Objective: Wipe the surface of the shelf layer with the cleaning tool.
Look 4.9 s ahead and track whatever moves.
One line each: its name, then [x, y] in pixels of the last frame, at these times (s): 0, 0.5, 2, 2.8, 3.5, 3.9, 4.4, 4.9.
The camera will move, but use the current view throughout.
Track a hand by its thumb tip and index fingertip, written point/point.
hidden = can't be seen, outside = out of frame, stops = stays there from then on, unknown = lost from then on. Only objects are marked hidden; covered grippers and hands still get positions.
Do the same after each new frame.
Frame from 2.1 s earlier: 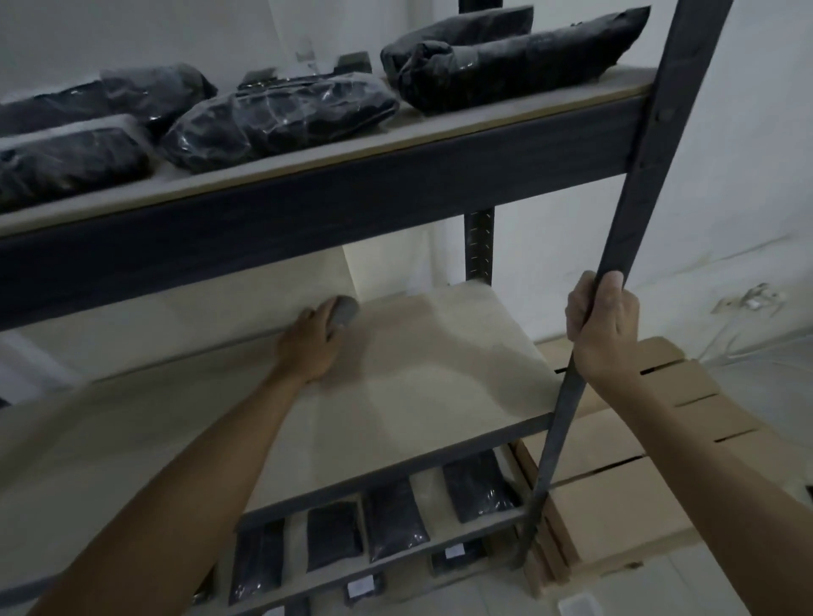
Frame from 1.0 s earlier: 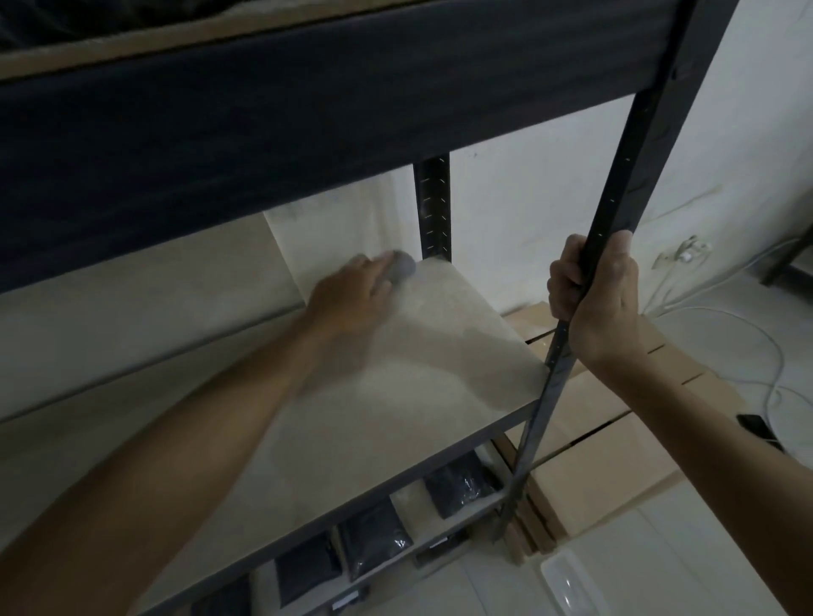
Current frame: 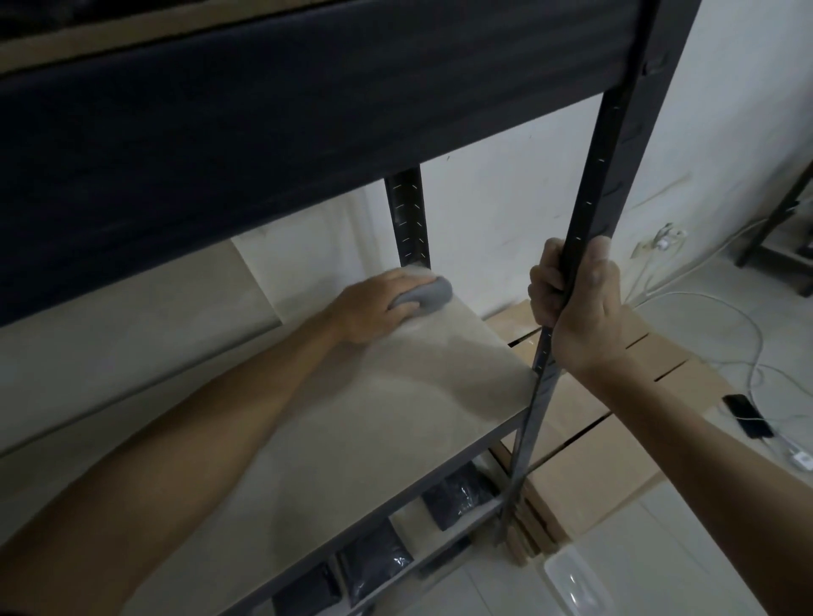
gray cleaning cloth with green stripe: [426, 296] [443, 312] [401, 275] [437, 344] [473, 387] [428, 324] [464, 352] [495, 404]
left hand: [417, 303]/[432, 274] [435, 320]/[454, 295] [391, 286]/[395, 254] [420, 348]/[435, 309] [457, 395]/[471, 351] [420, 336]/[423, 299] [453, 358]/[461, 331] [493, 403]/[523, 375]
right hand: [592, 212]/[560, 285] [594, 212]/[560, 286] [602, 217]/[553, 292] [610, 219]/[551, 298] [602, 229]/[561, 301] [591, 229]/[546, 305] [595, 227]/[550, 299] [604, 222]/[559, 298]

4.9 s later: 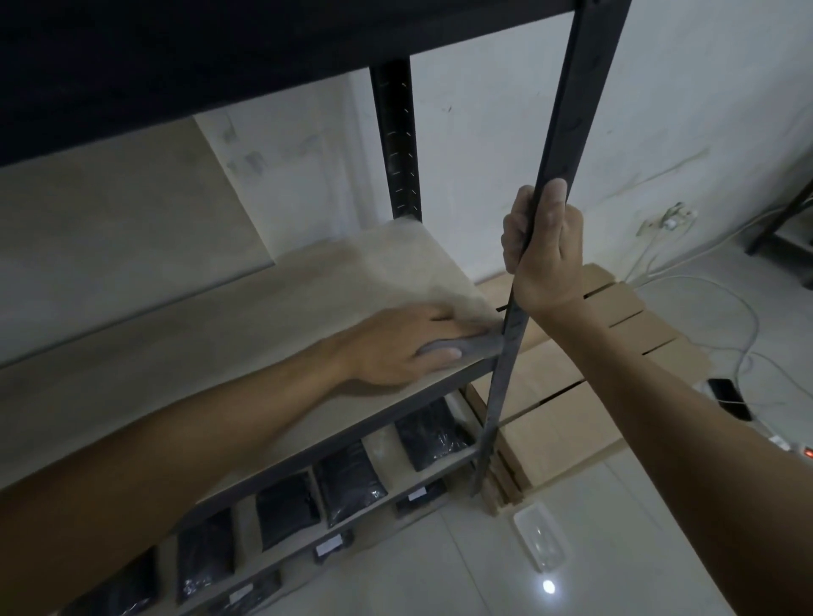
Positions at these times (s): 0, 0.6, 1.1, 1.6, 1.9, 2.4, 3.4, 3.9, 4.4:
gray cleaning cloth with green stripe: [462, 345] [473, 413] [341, 251] [398, 342] [335, 269] [439, 435] [442, 304] [410, 271] [457, 389]
left hand: [460, 344]/[491, 321] [456, 412]/[487, 370] [335, 264]/[335, 237] [382, 354]/[399, 313] [326, 281]/[325, 250] [420, 448]/[451, 406] [435, 318]/[442, 277] [401, 285]/[406, 246] [445, 406]/[465, 358]

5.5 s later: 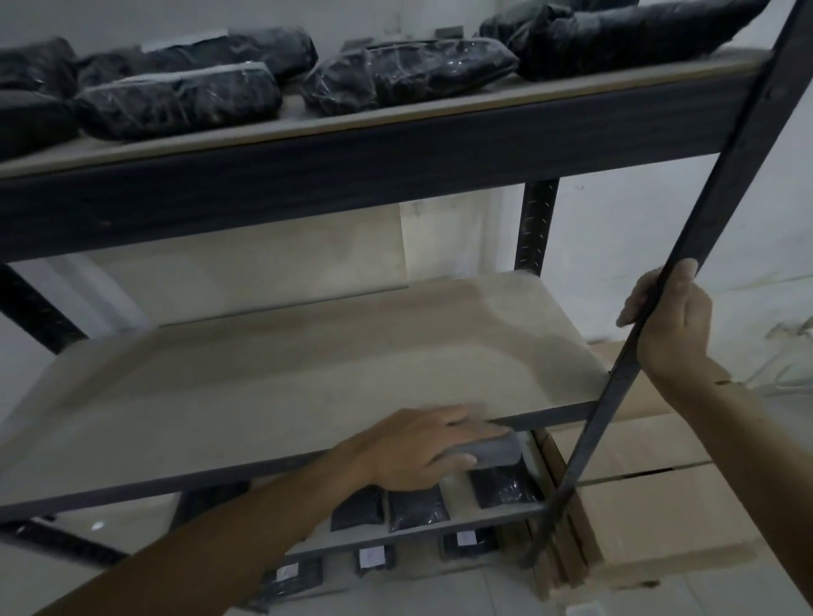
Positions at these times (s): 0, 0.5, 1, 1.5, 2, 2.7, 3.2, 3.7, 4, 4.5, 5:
gray cleaning cloth with green stripe: [486, 451] [357, 303] [386, 308] [389, 358] [392, 331] [392, 319] [429, 439] [326, 362] [361, 426] [363, 385] [427, 507]
left hand: [474, 447]/[504, 415] [357, 311]/[360, 285] [379, 315]/[388, 294] [383, 362]/[403, 339] [384, 338]/[394, 309] [388, 327]/[390, 300] [421, 452]/[437, 408] [315, 375]/[317, 342] [350, 442]/[360, 399] [355, 398]/[359, 361] [417, 474]/[405, 448]
right hand: [690, 251]/[634, 291] [488, 349]/[492, 330] [488, 356]/[489, 322] [488, 354]/[490, 322] [487, 357]/[488, 326] [489, 359]/[490, 328] [484, 358]/[488, 326] [485, 360]/[489, 329] [485, 359]/[489, 329] [485, 359]/[488, 328] [435, 485]/[423, 464]

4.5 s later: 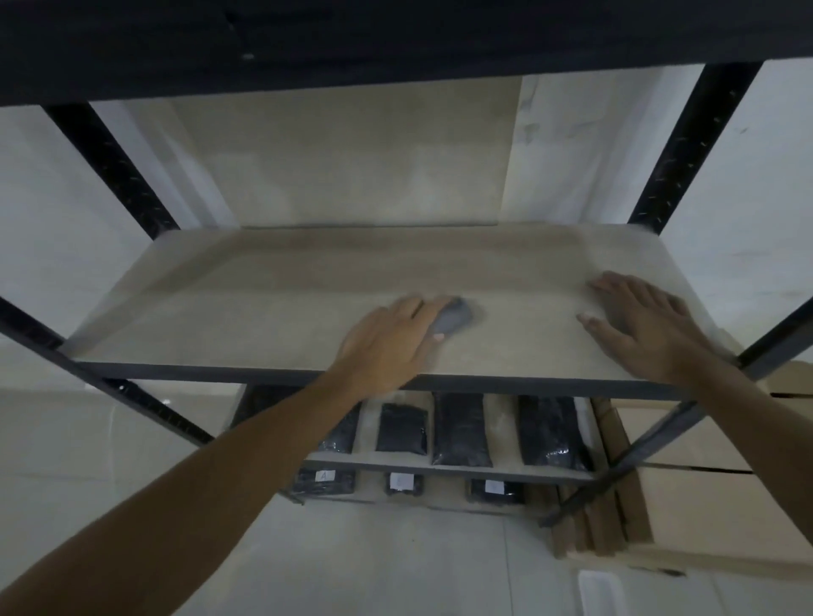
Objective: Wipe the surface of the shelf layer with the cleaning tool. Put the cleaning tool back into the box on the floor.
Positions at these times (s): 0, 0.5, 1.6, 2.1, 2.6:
gray cleaning cloth with green stripe: [448, 318] [529, 449] outside outside outside
left hand: [438, 329]/[447, 292] [524, 413]/[508, 385] outside outside [602, 598]/[597, 586]
right hand: [589, 314]/[594, 282] [552, 428]/[527, 406] outside outside outside

